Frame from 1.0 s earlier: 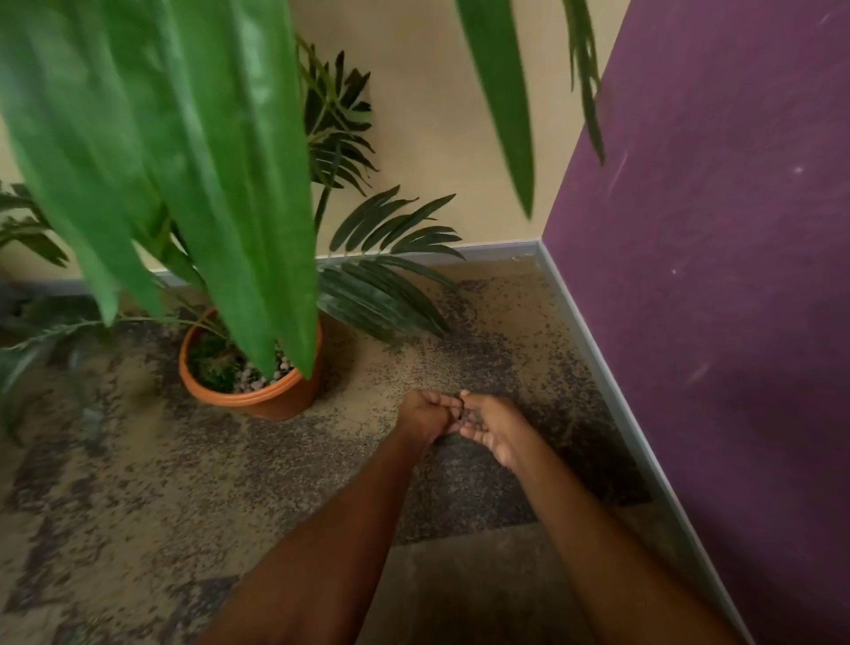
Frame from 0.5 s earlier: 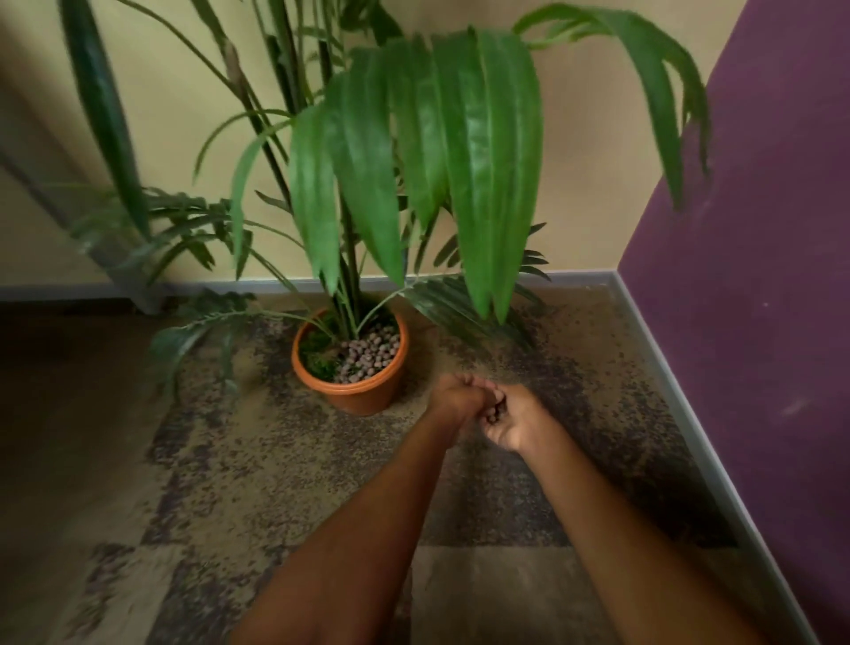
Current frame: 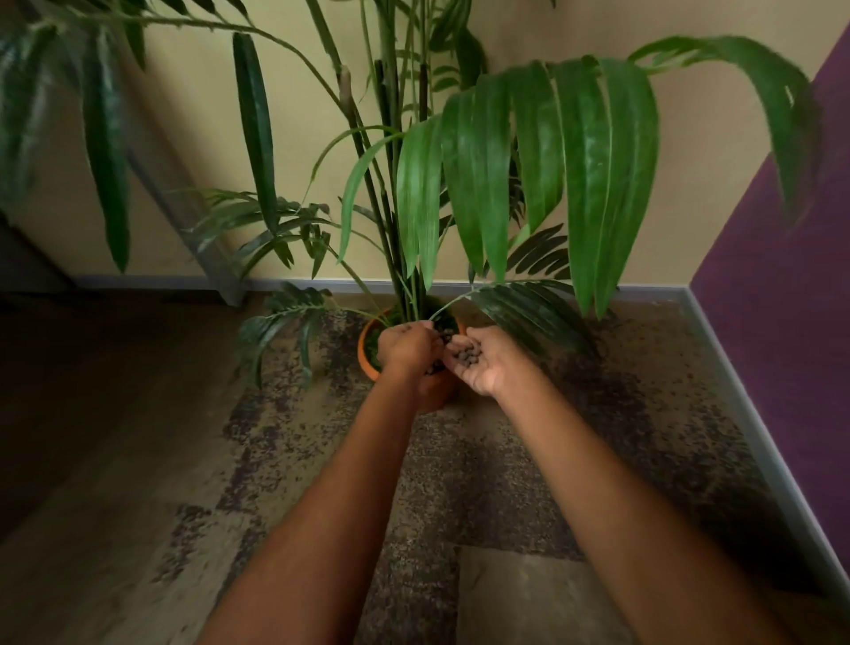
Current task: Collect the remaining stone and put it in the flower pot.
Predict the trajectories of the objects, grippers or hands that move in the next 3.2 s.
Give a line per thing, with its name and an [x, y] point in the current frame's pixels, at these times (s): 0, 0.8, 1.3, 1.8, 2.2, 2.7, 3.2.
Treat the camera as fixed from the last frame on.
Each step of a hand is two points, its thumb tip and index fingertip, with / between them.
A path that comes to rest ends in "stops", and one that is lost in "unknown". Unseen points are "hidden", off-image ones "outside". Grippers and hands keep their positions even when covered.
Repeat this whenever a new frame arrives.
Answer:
single small brown stone: hidden hidden hidden hidden hidden [466, 355] [447, 351]
left hand: [427, 332]/[434, 329] [444, 353]/[458, 357] [465, 430]/[473, 432] [469, 430]/[472, 437] [465, 433]/[471, 436] [458, 431]/[474, 431] [455, 426]/[466, 427]
right hand: [466, 330]/[454, 335] [500, 329]/[480, 321] [570, 409]/[560, 408] [500, 368]/[501, 361] [497, 372]/[488, 372] [470, 363]/[463, 355] [456, 362]/[446, 350]

